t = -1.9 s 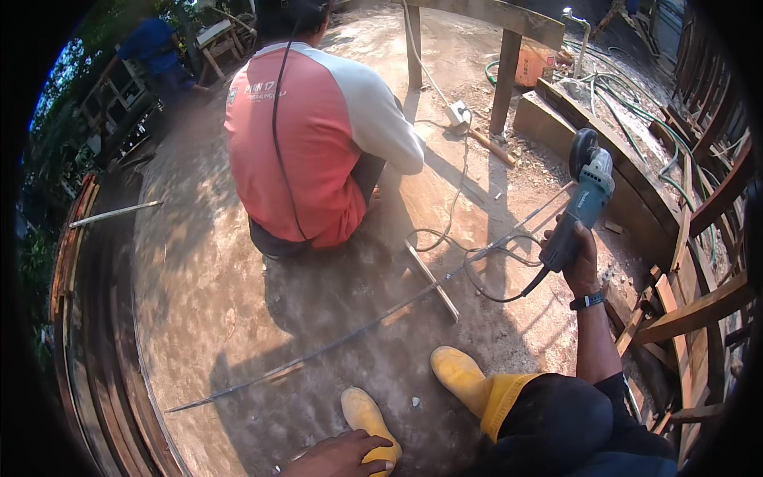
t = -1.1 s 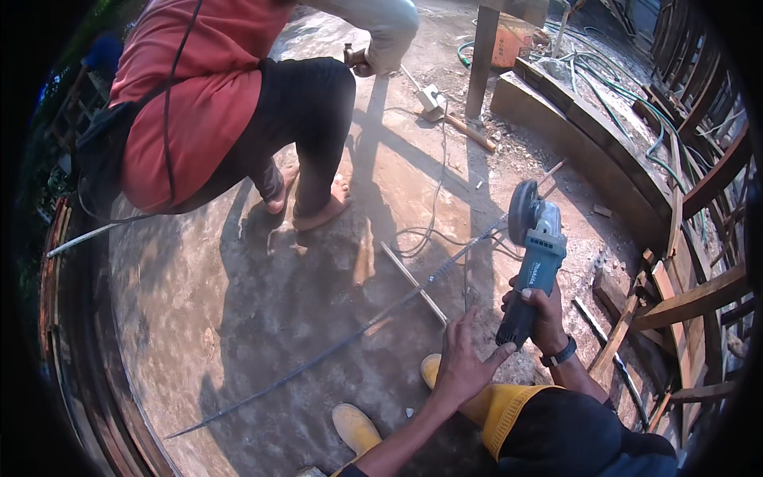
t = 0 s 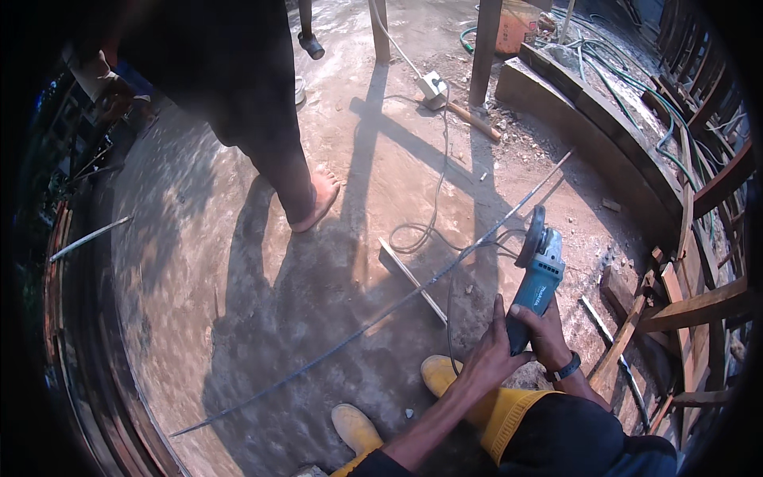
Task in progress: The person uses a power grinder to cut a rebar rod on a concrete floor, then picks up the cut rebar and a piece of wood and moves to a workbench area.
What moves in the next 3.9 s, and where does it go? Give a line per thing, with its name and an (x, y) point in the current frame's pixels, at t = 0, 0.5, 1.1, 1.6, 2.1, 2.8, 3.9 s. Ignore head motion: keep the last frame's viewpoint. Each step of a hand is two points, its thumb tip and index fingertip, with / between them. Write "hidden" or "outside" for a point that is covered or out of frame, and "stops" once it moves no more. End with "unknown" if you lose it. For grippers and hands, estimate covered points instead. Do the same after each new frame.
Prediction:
teal angle grinder: (538, 277) (595, 260) (618, 254) (573, 255) (508, 288) (482, 289) (479, 286)
long steel rebar rod: (386, 312) (386, 312) (386, 312) (386, 312) (371, 319) (366, 324) (363, 326)
black power cord: (439, 237) (444, 248) (449, 197) (513, 260) stops
left hand: (533, 358)/(493, 298) (457, 261)/(452, 256) (496, 244)/(494, 216) (471, 327)/(458, 307) (387, 317)/(374, 325) (391, 313)/(375, 324) (392, 312)/(376, 323)
right hand: (519, 305)/(526, 289) (586, 288)/(577, 260) (597, 277)/(603, 248) (573, 287)/(572, 254) (512, 311)/(505, 288) (473, 306)/(483, 285) (471, 303)/(481, 280)

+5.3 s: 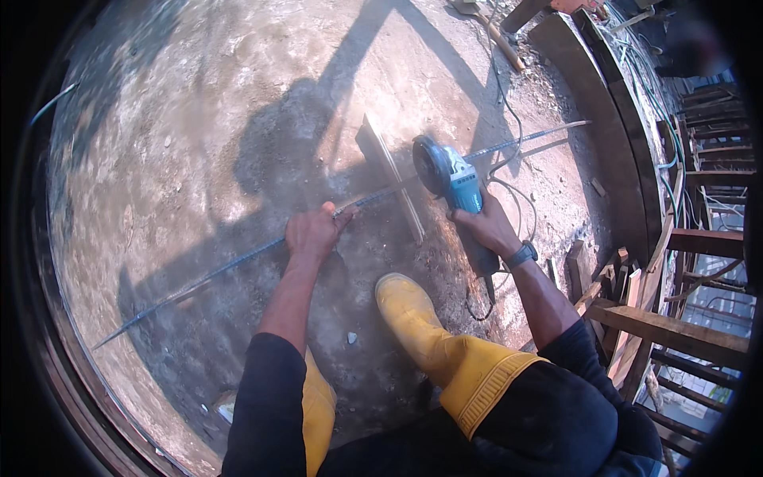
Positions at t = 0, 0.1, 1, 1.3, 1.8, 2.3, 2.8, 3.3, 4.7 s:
teal angle grinder: (461, 196) (462, 195) (466, 204) (469, 205) (468, 211) (463, 197) (464, 207) (466, 207) (468, 213)
right hand: (452, 215)/(467, 189) (453, 216)/(467, 190) (458, 224)/(473, 198) (460, 228)/(472, 200) (461, 231)/(472, 212) (457, 216)/(468, 195) (457, 227)/(471, 207) (459, 228)/(469, 208) (461, 233)/(472, 212)

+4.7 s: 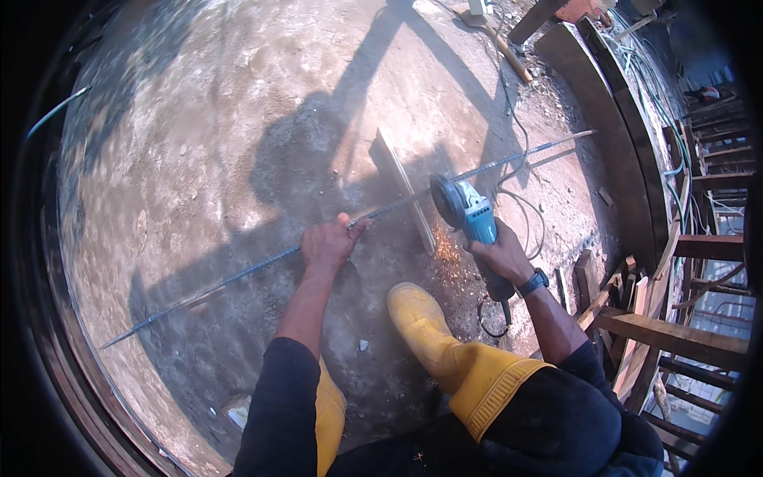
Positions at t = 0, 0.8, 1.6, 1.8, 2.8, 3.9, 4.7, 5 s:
teal angle grinder: (477, 224) (475, 219) (474, 215) (473, 214) (471, 207) (473, 213) stops

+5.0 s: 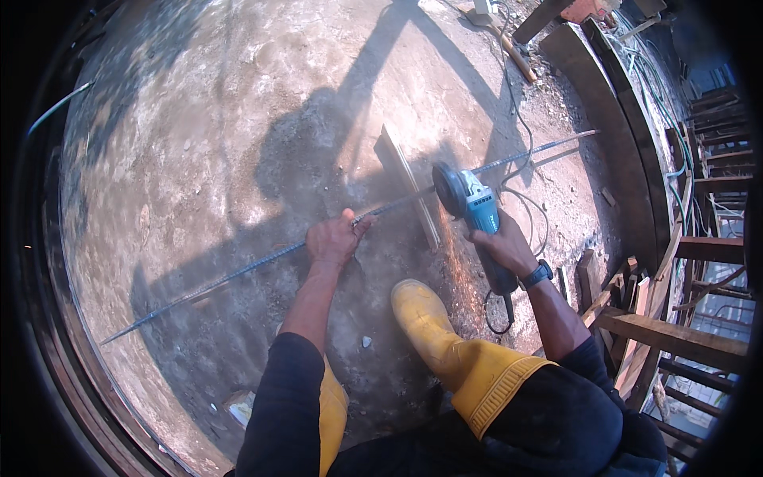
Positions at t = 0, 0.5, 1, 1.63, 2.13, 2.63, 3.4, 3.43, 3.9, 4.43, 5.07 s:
teal angle grinder: (479, 213) (480, 206) (478, 216) (494, 223) (524, 248) (537, 242) (537, 261) (538, 263) (526, 259) stops
long steel rebar rod: (347, 224) (350, 221) (298, 249) (341, 228) (293, 250) (310, 236) (361, 213) (363, 212) (396, 208) (406, 210) (371, 217)
left hand: (373, 219)/(347, 224) (377, 218)/(351, 224) (378, 221)/(355, 223) (377, 218)/(355, 221) (254, 274)/(236, 261) (334, 235)/(322, 231) (253, 276)/(246, 268) (253, 276)/(246, 269) (294, 268)/(285, 273) (296, 271)/(283, 280) (310, 252)/(297, 251)
right hand: (471, 235)/(485, 214) (472, 225)/(487, 206) (476, 240)/(481, 223) (489, 244)/(496, 229) (518, 260)/(519, 256) (527, 255)/(531, 248) (527, 273)/(531, 265) (526, 273)/(530, 265) (514, 277)/(521, 262) stops

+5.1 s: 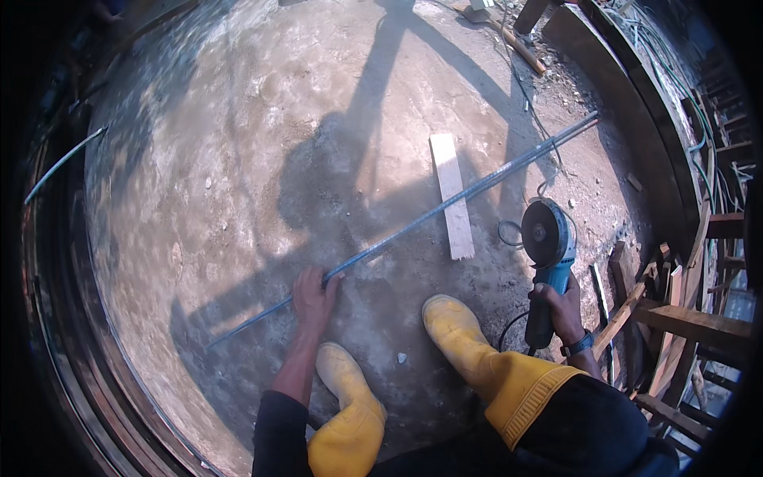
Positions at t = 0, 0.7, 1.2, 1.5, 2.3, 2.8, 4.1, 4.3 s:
teal angle grinder: (551, 268) (543, 264) (535, 260) (522, 272) (525, 274) (537, 263) stops
long steel rebar rod: (397, 235) (373, 245) (411, 222) (436, 208) (437, 197) (417, 217) (433, 210) (433, 210)
short wooden plank: (453, 196) (453, 196) (453, 196) (453, 196) (453, 196) (453, 196) (449, 192) (429, 194)
left hand: (340, 275)/(328, 275) (342, 266)/(330, 277) (354, 265)/(333, 275) (344, 263)/(324, 275) (331, 257)/(311, 269) (345, 265)/(323, 275) (470, 245)/(440, 233) (433, 247)/(408, 231)
right hand: (541, 286)/(547, 269) (538, 283)/(542, 269) (524, 280)/(531, 259) (511, 293)/(520, 267) (516, 292)/(525, 267) (527, 282)/(537, 260) stops

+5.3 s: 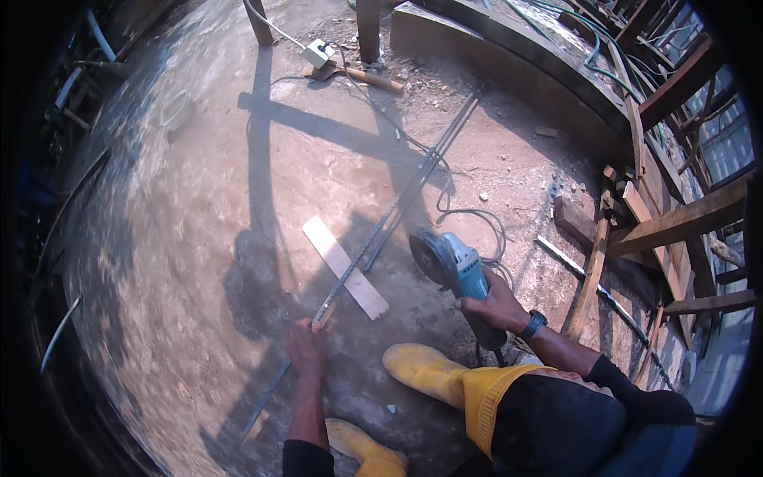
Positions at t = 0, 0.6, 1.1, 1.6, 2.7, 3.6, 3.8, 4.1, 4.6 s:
teal angle grinder: (465, 278) (472, 276) (468, 274) (434, 271) (420, 261) (405, 258) (406, 258) (405, 258) hidden
long steel rebar rod: (354, 266) (357, 265) (340, 282) (331, 295) (319, 312) stops
left hand: (317, 327)/(310, 323) (321, 321)/(315, 321) (324, 318)/(318, 320) (326, 321)/(320, 317) (334, 317)/(329, 309) stops
right hand: (458, 304)/(463, 272) (464, 301)/(471, 270) (463, 299)/(468, 272) (432, 296)/(438, 265) (423, 281)/(424, 261) (409, 279)/(414, 250) stops

